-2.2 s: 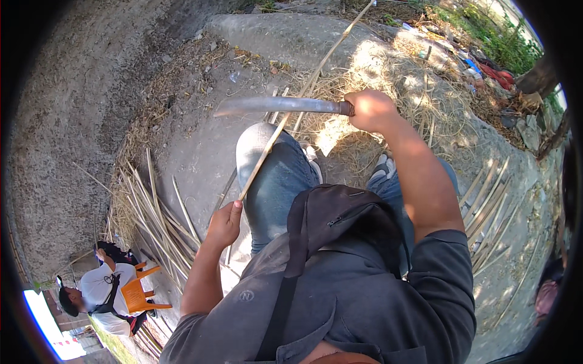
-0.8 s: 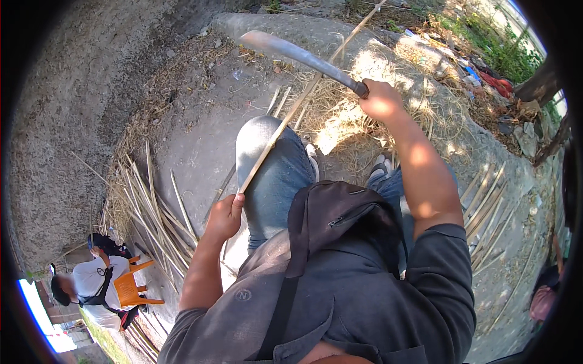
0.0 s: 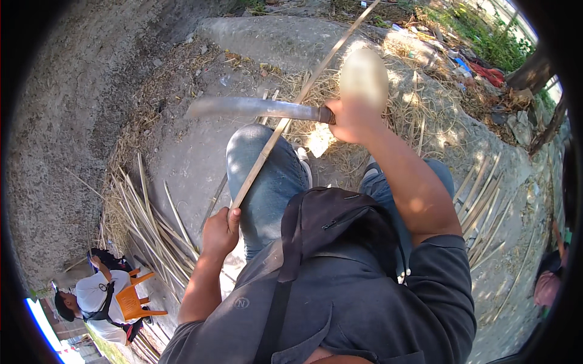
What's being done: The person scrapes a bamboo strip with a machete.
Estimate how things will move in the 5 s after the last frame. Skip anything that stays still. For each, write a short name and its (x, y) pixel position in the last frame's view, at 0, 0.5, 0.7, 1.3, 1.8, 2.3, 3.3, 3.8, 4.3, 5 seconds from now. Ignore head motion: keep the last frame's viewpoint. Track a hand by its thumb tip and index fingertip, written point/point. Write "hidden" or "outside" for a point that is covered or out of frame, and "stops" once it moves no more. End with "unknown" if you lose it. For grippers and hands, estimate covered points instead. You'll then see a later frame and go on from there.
machete with brown handle: (276, 108) (266, 114) (288, 94) (308, 56) (294, 69) (279, 107) (312, 54) (286, 92) (291, 93) (305, 75)
long bamboo strip: (285, 121) (282, 120) (284, 114) (283, 113) (280, 111) (281, 110) (285, 109) (283, 111) (282, 112) (275, 107)
left hand: (240, 207)/(231, 219) (234, 204)/(231, 217) (235, 202)/(233, 214) (234, 203)/(234, 215) (230, 202)/(232, 220) (231, 199)/(233, 221) (231, 201)/(231, 221) (228, 198)/(230, 224) (228, 198)/(231, 223) (228, 193)/(233, 218)
right hand: (339, 115)/(340, 109) (333, 118)/(333, 110) (342, 112)/(341, 105) (350, 93)/(353, 90) (343, 102)/(343, 97) (338, 114)/(335, 108) (355, 93)/(357, 89) (344, 109)/(342, 103) (352, 101)/(355, 90) (357, 100)/(355, 97)

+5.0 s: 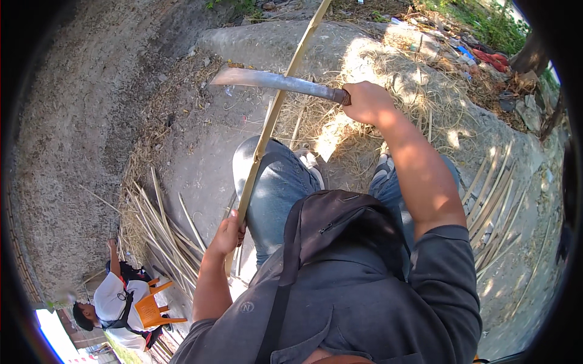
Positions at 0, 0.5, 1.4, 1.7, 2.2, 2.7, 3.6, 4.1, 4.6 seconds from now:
machete with brown handle: (295, 85) (301, 74) (268, 150) (305, 66) (281, 106) (300, 74) (278, 102) (274, 128) (263, 134)
long bamboo strip: (272, 118) (282, 111) (274, 113) (283, 107) (277, 115) (281, 111) (278, 116) stops
right hand: (351, 103)/(349, 100) (352, 101)/(350, 97) (325, 133)/(323, 127) (349, 103)/(347, 99) (343, 116)/(340, 111) (351, 105)/(350, 99) (343, 112)/(341, 105) (337, 118)/(334, 111) (329, 127)/(325, 122)

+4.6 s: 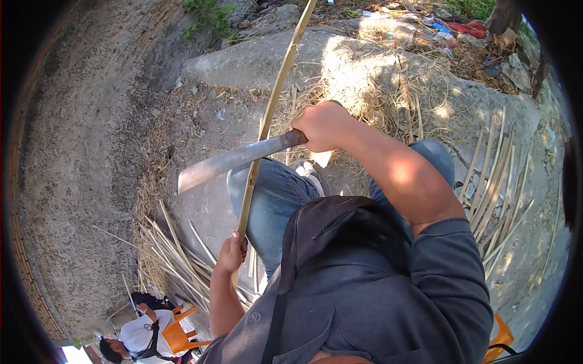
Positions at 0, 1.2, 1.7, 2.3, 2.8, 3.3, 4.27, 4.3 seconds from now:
machete with brown handle: (255, 151) (263, 157) (261, 119) (269, 93) (311, 53) (333, 35) (344, 14) (347, 13)
long bamboo strip: (265, 128) (267, 129) (269, 131) (270, 125) (276, 121) (276, 122) (273, 118) (275, 117)
right hand: (316, 134)/(312, 129) (323, 127)/(320, 121) (322, 115)/(321, 109) (331, 106)/(330, 101) (355, 87)/(355, 83) (360, 76)/(363, 75) (348, 58)/(357, 59) (350, 56)/(358, 58)

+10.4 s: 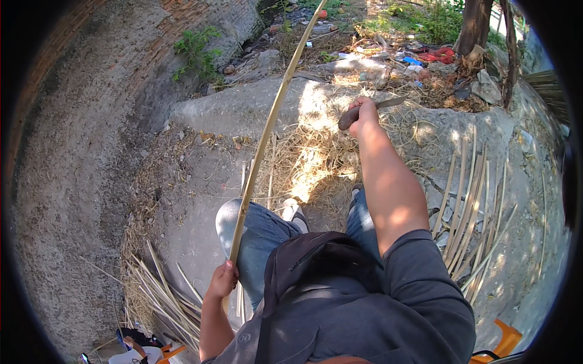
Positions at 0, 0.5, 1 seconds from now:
machete with brown handle: (380, 105) (379, 103) (288, 53)
right hand: (360, 95)/(360, 98) (357, 94)/(357, 98) (323, 108)/(329, 103)

